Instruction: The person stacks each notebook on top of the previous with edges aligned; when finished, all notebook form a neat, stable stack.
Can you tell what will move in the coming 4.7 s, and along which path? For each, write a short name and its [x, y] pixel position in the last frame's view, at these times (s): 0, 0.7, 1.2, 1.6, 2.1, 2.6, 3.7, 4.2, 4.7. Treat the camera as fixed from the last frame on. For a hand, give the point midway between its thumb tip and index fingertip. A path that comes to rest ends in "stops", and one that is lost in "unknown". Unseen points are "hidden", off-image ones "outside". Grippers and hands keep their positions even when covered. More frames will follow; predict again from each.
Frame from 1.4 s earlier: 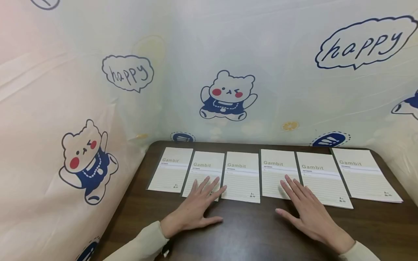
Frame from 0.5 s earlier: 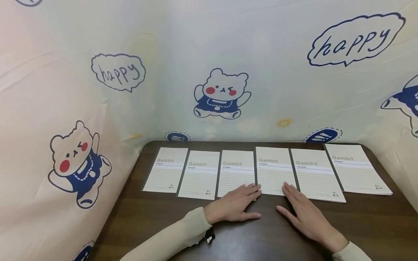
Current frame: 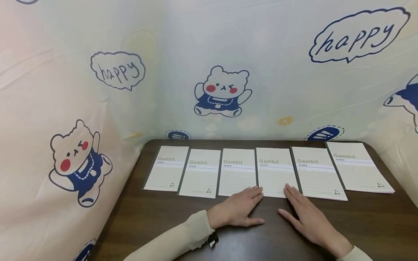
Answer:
cream Gambit notebook: [276, 172] [279, 184] [279, 184] [280, 184] [281, 185] [275, 181] [238, 172] stops
left hand: [259, 208] [261, 222] [252, 202] [252, 201] [255, 202] [248, 198] [213, 188] [214, 189] [204, 189]
right hand: [276, 200] [279, 212] [297, 202] [301, 200] [300, 206] [293, 201] [251, 189] [250, 191] [239, 189]

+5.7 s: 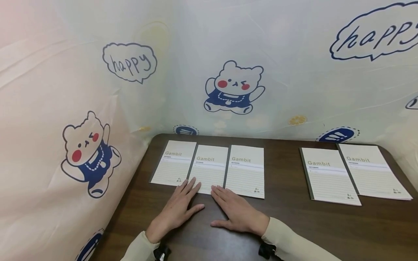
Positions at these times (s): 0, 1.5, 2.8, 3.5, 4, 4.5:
cream Gambit notebook: [209, 169] [205, 185] [197, 184] [225, 167] [245, 169] [247, 169]
left hand: [195, 195] [177, 196] [166, 197] [195, 182] [217, 182] [221, 181]
right hand: [205, 209] [220, 207] [209, 204] [238, 188] [257, 186] [259, 184]

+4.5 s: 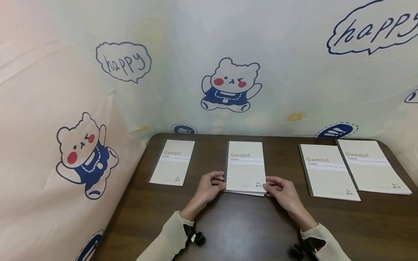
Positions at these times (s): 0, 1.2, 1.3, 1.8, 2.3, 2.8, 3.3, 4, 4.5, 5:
cream Gambit notebook: [172, 162] [172, 162] [172, 162] [172, 162] [172, 162] [172, 162] [181, 168] [193, 177] [193, 177] [193, 186]
left hand: [219, 180] [217, 180] [214, 181] [181, 181] [157, 187] [158, 189] [169, 196] [184, 207] [172, 195] [166, 201]
right hand: [258, 182] [254, 181] [251, 180] [207, 191] [176, 201] [172, 199] [185, 204] [201, 215] [206, 203] [209, 201]

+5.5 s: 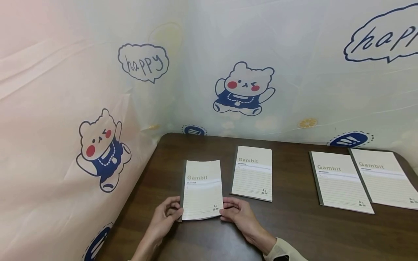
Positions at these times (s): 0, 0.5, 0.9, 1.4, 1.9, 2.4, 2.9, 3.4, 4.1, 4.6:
cream Gambit notebook: [202, 189] [221, 173] [245, 172] [255, 170] stops
left hand: [177, 204] [196, 188] [218, 182] [228, 179] [227, 180] [227, 180] [238, 180] [278, 199] [320, 217] [319, 219]
right hand: [215, 206] [233, 194] [256, 192] [266, 188] [264, 191] [265, 191] [283, 198] [325, 211] [353, 212] [347, 216]

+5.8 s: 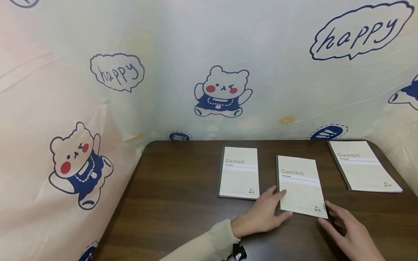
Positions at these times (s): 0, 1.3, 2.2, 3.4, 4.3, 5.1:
cream Gambit notebook: [300, 186] [300, 192] [251, 171] [239, 173] stops
left hand: [284, 202] [272, 196] [226, 181] [213, 182] [217, 174] [269, 184]
right hand: [316, 211] [316, 212] [265, 188] [251, 187] [256, 186] [309, 185]

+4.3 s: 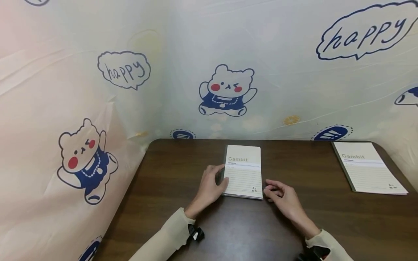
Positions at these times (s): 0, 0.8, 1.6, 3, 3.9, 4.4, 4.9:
cream Gambit notebook: [367, 167] [367, 167] [367, 167] [363, 168] [328, 175] [308, 179] [304, 182]
left hand: [221, 173] [272, 184] [337, 196] [346, 200] [310, 215] [291, 217] [294, 202]
right hand: [260, 186] [313, 186] [376, 188] [370, 197] [337, 207] [316, 214] [315, 211]

